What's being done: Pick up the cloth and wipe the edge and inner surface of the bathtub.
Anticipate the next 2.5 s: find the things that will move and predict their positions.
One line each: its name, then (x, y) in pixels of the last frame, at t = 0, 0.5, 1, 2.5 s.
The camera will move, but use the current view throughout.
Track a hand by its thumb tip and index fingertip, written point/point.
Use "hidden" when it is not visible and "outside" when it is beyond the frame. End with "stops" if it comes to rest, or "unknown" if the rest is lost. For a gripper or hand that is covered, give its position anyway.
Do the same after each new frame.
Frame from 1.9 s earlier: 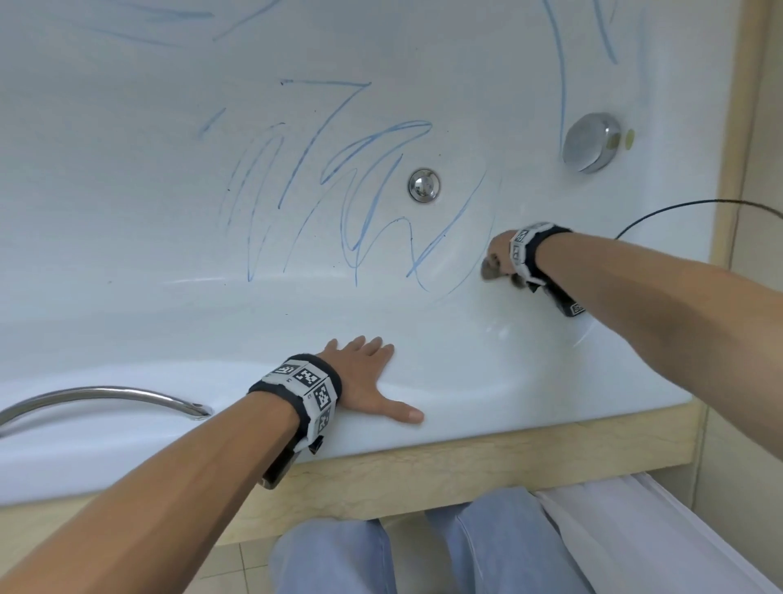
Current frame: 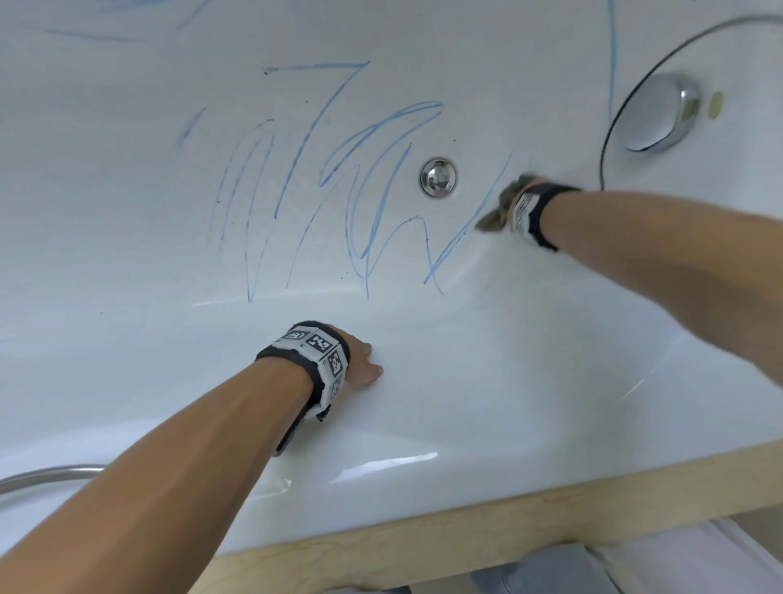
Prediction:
grey-green cloth: hidden hidden (469, 254) (403, 281)

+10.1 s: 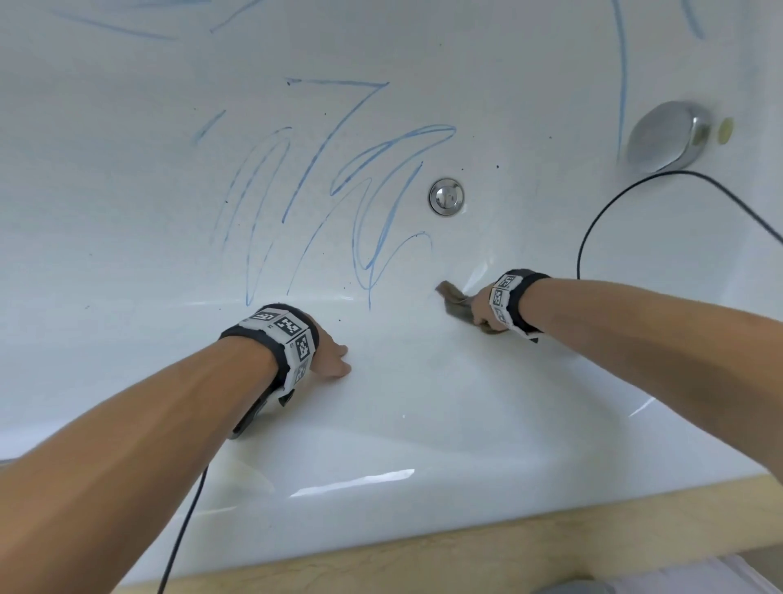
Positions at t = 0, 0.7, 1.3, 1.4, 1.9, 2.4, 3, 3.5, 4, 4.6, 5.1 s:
grey-green cloth: (460, 305) (358, 282) (466, 150) (469, 224) (481, 147) (466, 184) (446, 264) (379, 302) (348, 281) (449, 232) (422, 289)
left hand: (347, 363)/(341, 341) (343, 351)/(348, 334) (348, 347)/(352, 331) (348, 346)/(352, 331) (354, 343)/(358, 328) (357, 342)/(360, 325) (355, 346)/(360, 340) (305, 361)/(306, 340) (308, 353)/(309, 334) (316, 348)/(318, 327) (319, 346)/(318, 326)
right hand: (490, 325)/(486, 324) (401, 301)/(367, 288) (468, 199)/(462, 179) (479, 212)/(475, 202) (495, 132)/(499, 117) (468, 213)/(474, 174) (456, 285)/(435, 255) (403, 308)/(366, 317) (378, 293)/(335, 294) (475, 248)/(446, 220) (433, 291)/(426, 291)

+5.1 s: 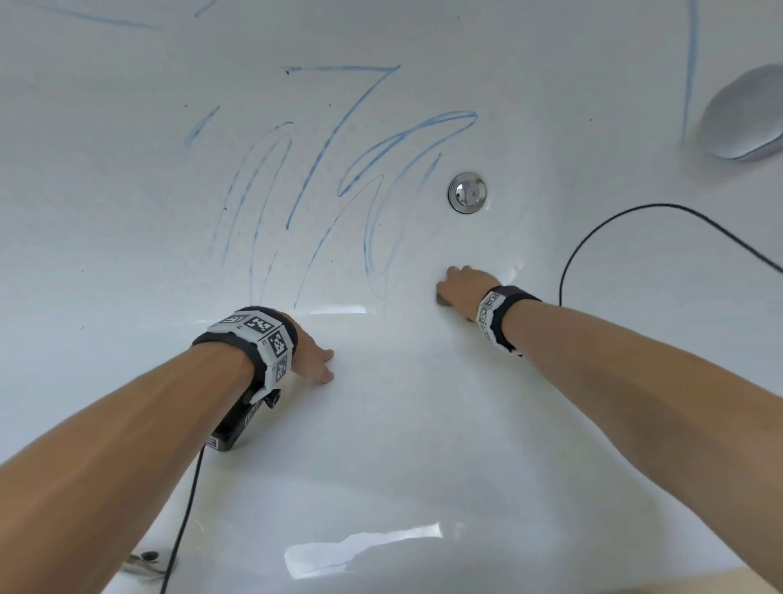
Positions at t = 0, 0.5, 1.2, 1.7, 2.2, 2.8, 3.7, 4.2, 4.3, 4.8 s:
grey-green cloth: (443, 298) (488, 270) (432, 343) (365, 287) (380, 343) (404, 165) (465, 111) (453, 112) (453, 110) (424, 110)
left hand: (330, 372)/(328, 346) (331, 370)/(330, 345) (328, 369)/(330, 345) (329, 368)/(331, 345) (329, 368)/(329, 344) (355, 331)/(355, 283) (349, 311)/(351, 269) (335, 309)/(352, 270) stops
right hand: (455, 300)/(447, 299) (498, 268)/(492, 266) (441, 340)/(437, 335) (382, 285)/(363, 279) (395, 342)/(393, 338) (412, 172)/(415, 165) (480, 120)/(471, 115) (471, 123)/(460, 117) (467, 127)/(457, 120) (446, 125)/(437, 119)

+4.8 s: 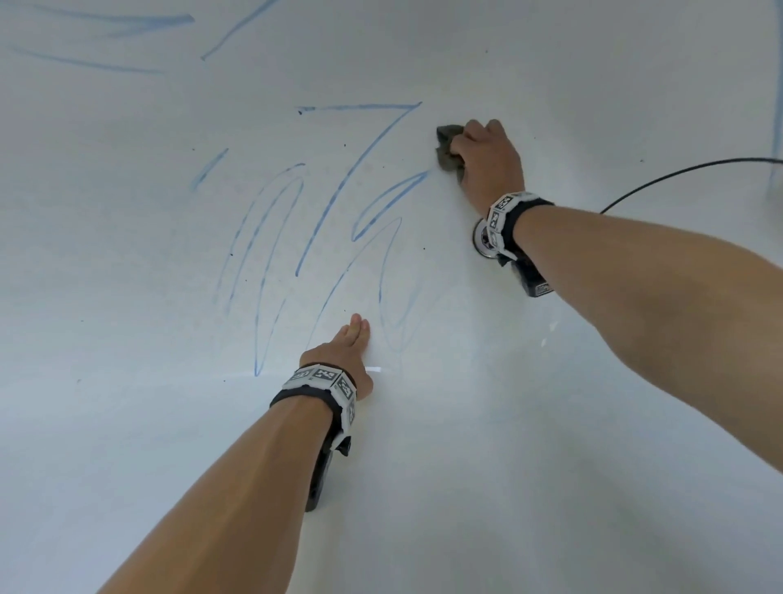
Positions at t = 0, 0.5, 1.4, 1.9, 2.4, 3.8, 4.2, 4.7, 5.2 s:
grey-green cloth: (448, 148) (408, 232) (390, 173) (370, 174) (430, 180) (432, 231) (464, 308) (421, 344) (416, 376)
left hand: (348, 373)/(368, 319) (347, 371)/(367, 319) (351, 369)/(366, 318) (349, 373)/(368, 320) (350, 372)/(366, 323) (329, 385)/(355, 347) (334, 385)/(354, 347) (334, 392)/(352, 347) (330, 390)/(355, 343)
right hand: (472, 165)/(462, 158) (430, 234)/(425, 232) (410, 191)/(399, 187) (397, 184)/(384, 179) (456, 194)/(445, 185) (450, 237)/(437, 235) (493, 311)/(471, 310) (450, 338)/(436, 344) (445, 371)/(428, 377)

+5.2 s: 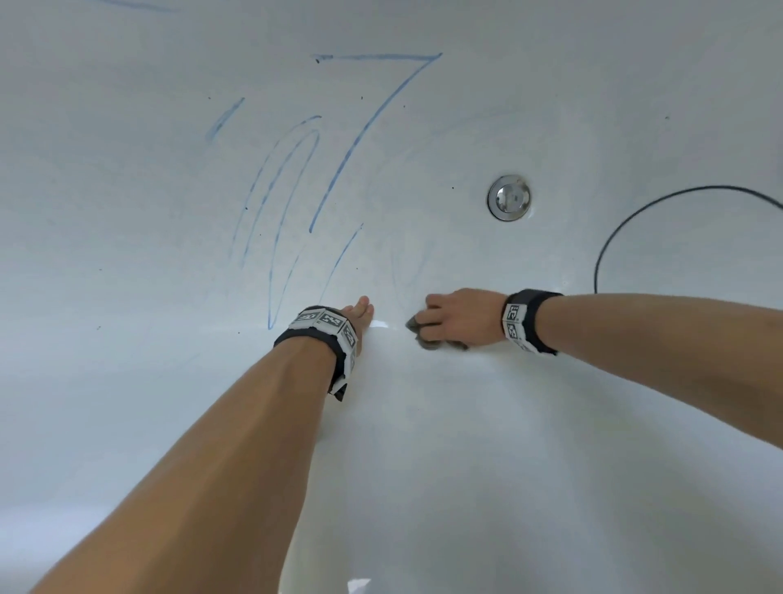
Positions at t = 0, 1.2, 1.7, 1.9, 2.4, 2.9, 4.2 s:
grey-green cloth: (425, 334) (549, 94) (438, 145) (379, 191) (284, 322) (361, 226) (332, 260)
left hand: (341, 344)/(366, 302) (377, 295)/(374, 251) (380, 309)/(381, 259) (363, 319)/(385, 274) (220, 350)/(217, 353) (206, 329)/(210, 325) (169, 321)/(175, 316)
right hand: (453, 331)/(436, 335) (571, 110)/(568, 82) (451, 156)/(448, 156) (396, 199)/(390, 194) (314, 325)/(302, 327) (381, 240)/(373, 230) (353, 264)/(346, 258)

